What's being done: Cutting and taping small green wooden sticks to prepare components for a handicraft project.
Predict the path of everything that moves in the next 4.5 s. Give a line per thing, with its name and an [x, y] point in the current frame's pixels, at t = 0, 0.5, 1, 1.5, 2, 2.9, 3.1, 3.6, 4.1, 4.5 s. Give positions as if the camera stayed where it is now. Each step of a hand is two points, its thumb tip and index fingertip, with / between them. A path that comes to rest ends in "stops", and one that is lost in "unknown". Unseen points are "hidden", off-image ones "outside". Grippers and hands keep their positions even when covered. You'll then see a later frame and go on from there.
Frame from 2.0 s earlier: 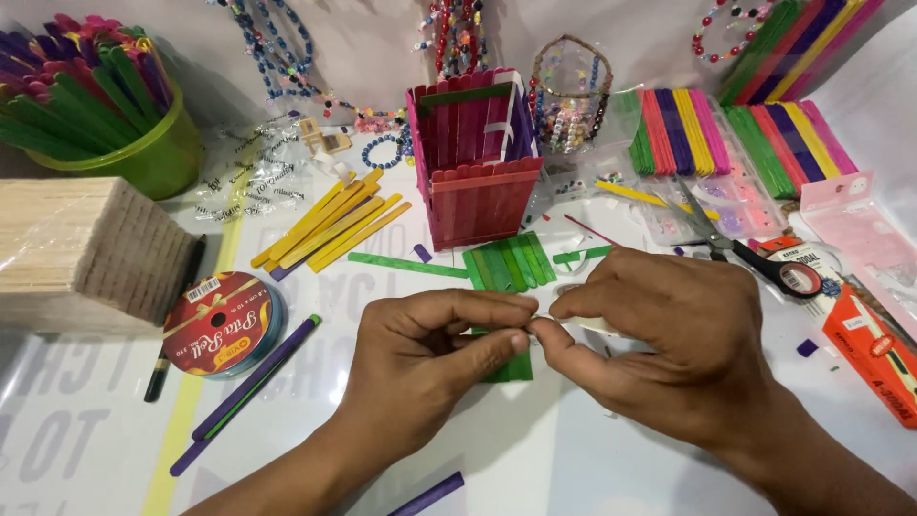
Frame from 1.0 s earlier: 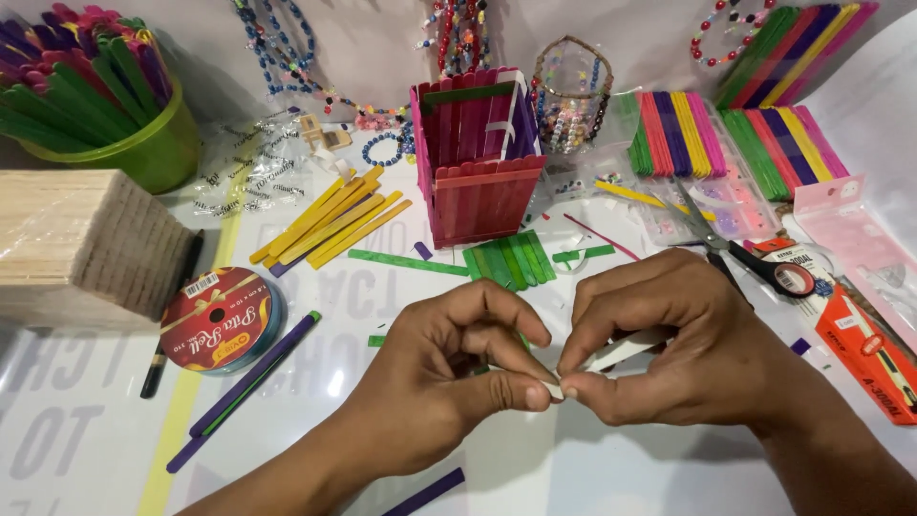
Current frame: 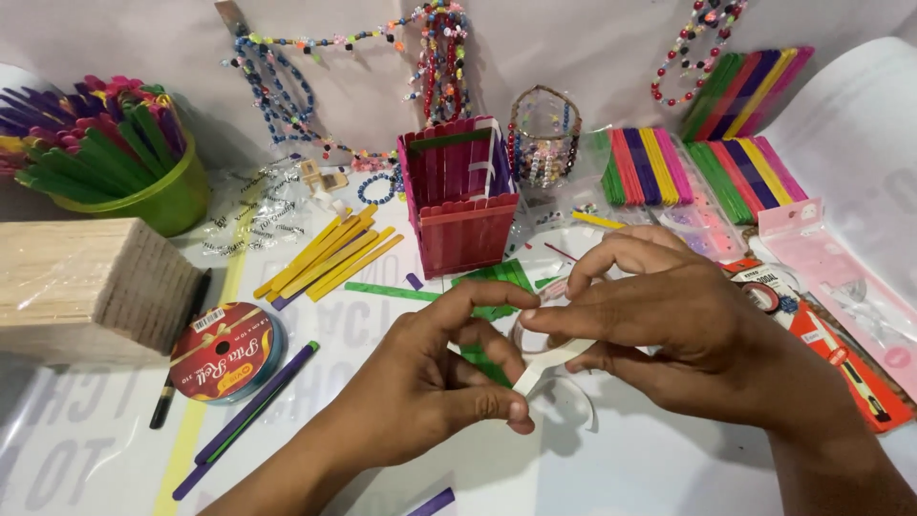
white double-sided tape roll: [556, 341] [529, 318] [498, 283] [460, 269] [467, 275] [469, 294] stops
black and red scissors: [678, 273] [678, 273] [678, 273] [679, 268] [776, 252] [611, 382] [610, 378] [604, 378] [608, 373] [614, 371]
short green stick piece: [524, 383] [524, 391] [506, 346] [483, 350] [483, 360] [471, 375] stops
left hand: [529, 412]/[532, 308] [528, 419]/[527, 296] [519, 367]/[527, 290] [481, 328]/[496, 271] [489, 349]/[503, 271] [481, 399]/[506, 299] [484, 406]/[511, 307] stops
right hand: [574, 350]/[524, 318] [566, 317]/[535, 308] [733, 313]/[737, 305] [720, 335]/[732, 313] [765, 304]/[771, 258] [708, 464]/[639, 389] [702, 456]/[634, 383] [704, 453]/[629, 384] [692, 442]/[631, 381] [661, 430]/[656, 399]

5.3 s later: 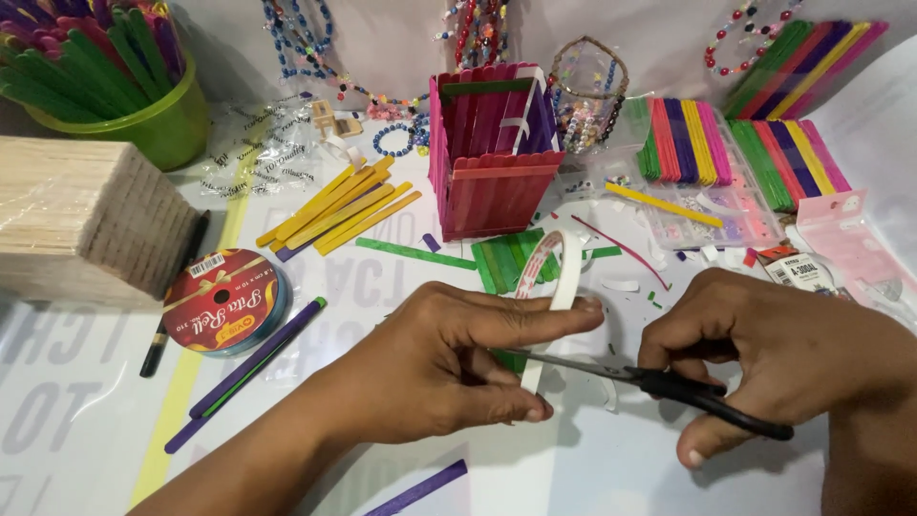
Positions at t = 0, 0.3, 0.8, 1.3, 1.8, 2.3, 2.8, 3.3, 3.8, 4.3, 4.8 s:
white double-sided tape roll: [549, 280] [555, 284] [555, 276] [535, 274] [548, 288] [580, 305] [617, 325] [716, 244] [649, 251] stops
black and red scissors: [652, 381] [642, 384] [639, 374] [753, 287] [729, 255] [721, 241] stops
short green stick piece: [530, 378] [534, 383] [539, 379] [528, 348] [532, 366] [542, 387] [543, 399] [552, 295] [540, 329] [539, 315] [545, 317]
small white tape strip: hidden hidden hidden [528, 346] [532, 364] [542, 387] [543, 399] [552, 295] [543, 329] [545, 312] [567, 308]
left hand: [551, 416]/[593, 314] [553, 421]/[597, 319] [555, 418]/[600, 305] [544, 385]/[576, 280] [550, 400]/[589, 306] [555, 415]/[608, 336] [550, 418]/[612, 354] [559, 331]/[581, 209] [546, 354]/[537, 344] [541, 330]/[538, 330] [542, 319]/[531, 335]
right hand: [680, 460]/[685, 408] [671, 478]/[688, 402] [658, 443]/[669, 403] [721, 341]/[737, 277] [722, 301]/[749, 273] [619, 306]/[604, 241] [611, 308]/[598, 292] [719, 179]/[711, 160] [691, 229]/[675, 187] [554, 301]/[558, 300] [549, 319]/[556, 320]

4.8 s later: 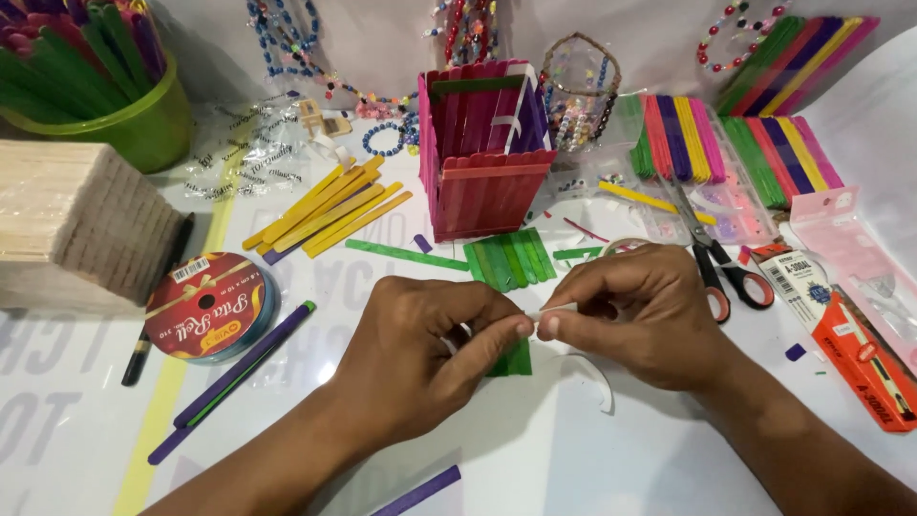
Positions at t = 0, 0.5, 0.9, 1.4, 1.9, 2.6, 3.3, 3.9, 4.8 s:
short green stick piece: [530, 320] [505, 299] [517, 310] [516, 325] [546, 336] [545, 330] [551, 345] [542, 325] [543, 330]
small white tape strip: [552, 311] [527, 293] [543, 313] [539, 324] [551, 335] [547, 329] [553, 343] [545, 324] [545, 329]
left hand: [526, 322]/[515, 339] [498, 312]/[489, 340] [500, 294]/[510, 323] [528, 331]/[516, 344] [536, 342]/[543, 344] [537, 342]/[533, 353] [543, 353]/[542, 373] [527, 344]/[523, 345] [535, 347]/[507, 362]
right hand: [534, 321]/[542, 322] [648, 259]/[616, 250] [570, 308]/[579, 314] [571, 329]/[554, 314] [549, 332]/[557, 337] [561, 328]/[545, 321] [561, 344]/[544, 334] [564, 338]/[541, 313] [553, 332]/[541, 320]

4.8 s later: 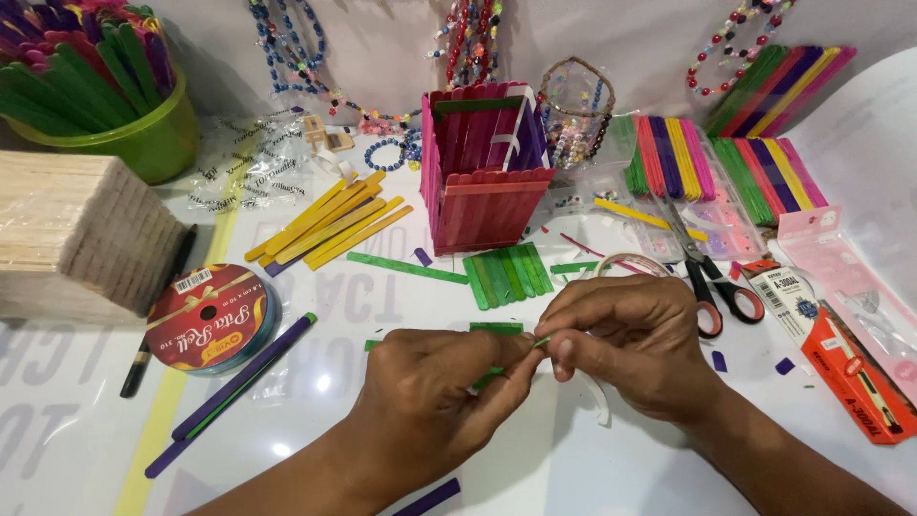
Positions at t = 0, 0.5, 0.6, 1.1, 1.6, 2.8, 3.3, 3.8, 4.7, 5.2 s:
short green stick piece: [542, 343] [552, 340] [552, 340] [549, 336] hidden [553, 335] [544, 325] [543, 323] [519, 336] [533, 334]
small white tape strip: [543, 341] [553, 337] [554, 337] [549, 336] hidden [554, 334] [545, 323] [545, 323] [521, 334] [533, 333]
left hand: [534, 359]/[506, 374] [541, 358]/[530, 362] [540, 360]/[536, 360] [536, 353]/[534, 355] [552, 384]/[524, 406] [544, 356]/[535, 362] [546, 352]/[529, 353] [522, 332]/[531, 333] [498, 331]/[507, 345] [535, 349]/[539, 324]
right hand: [550, 345]/[539, 333] [550, 347]/[552, 341] [552, 349]/[556, 341] [566, 339]/[545, 333] [550, 339]/[613, 369] [552, 339]/[541, 334] [550, 331]/[544, 330] [549, 333]/[549, 314] [529, 349]/[533, 331] [540, 339]/[552, 330]

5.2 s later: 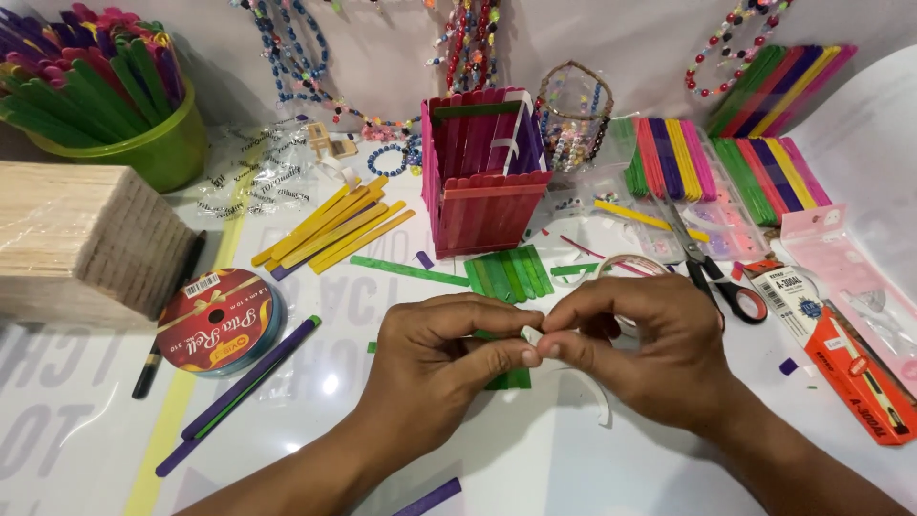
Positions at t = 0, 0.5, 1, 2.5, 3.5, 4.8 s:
left hand: [534, 350]/[537, 326] [530, 344]/[536, 316] [525, 348]/[536, 298] [523, 354]/[547, 307] [531, 349]/[539, 334] [518, 350]/[514, 344]
right hand: [539, 341]/[551, 331] [539, 347]/[547, 339] [533, 343]/[538, 330] [553, 339]/[562, 351] [550, 330]/[549, 338] [534, 348]/[541, 356]

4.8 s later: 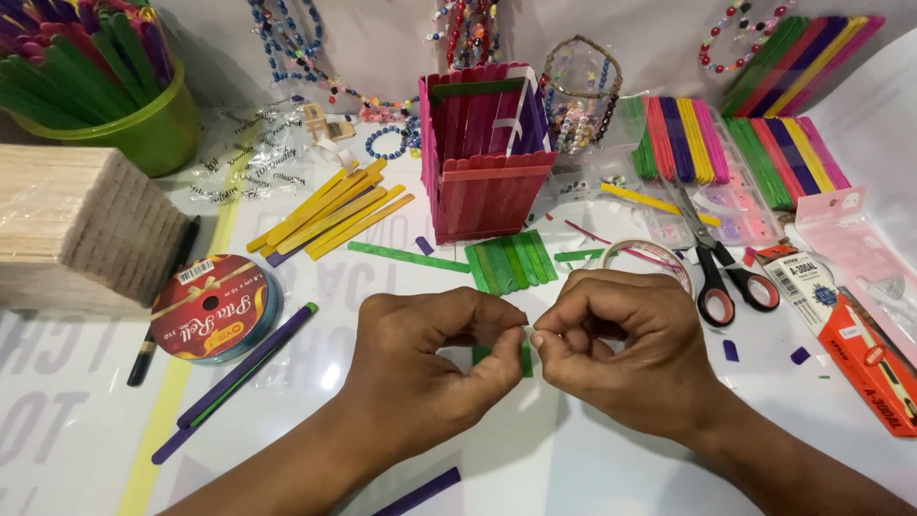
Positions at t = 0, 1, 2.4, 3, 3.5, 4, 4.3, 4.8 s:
short green stick piece: [529, 333] [544, 328] [531, 323] [526, 322] [530, 329] [536, 340] [542, 349] [536, 329]
small white tape strip: [529, 331] [544, 328] [531, 321] [527, 321] [531, 327] [539, 340] [544, 348] [554, 322]
left hand: [518, 339]/[514, 333] [509, 328]/[540, 344] [540, 353]/[543, 315] [524, 336]/[523, 302] [535, 348]/[531, 311] [528, 347]/[535, 335] [532, 351]/[535, 340] [541, 351]/[544, 314]
right hand: [536, 336]/[543, 345] [551, 332]/[561, 344] [535, 321]/[545, 330] [524, 336]/[532, 311] [531, 333]/[542, 331] [543, 345]/[554, 353] [552, 345]/[566, 361] [559, 327]/[572, 336]

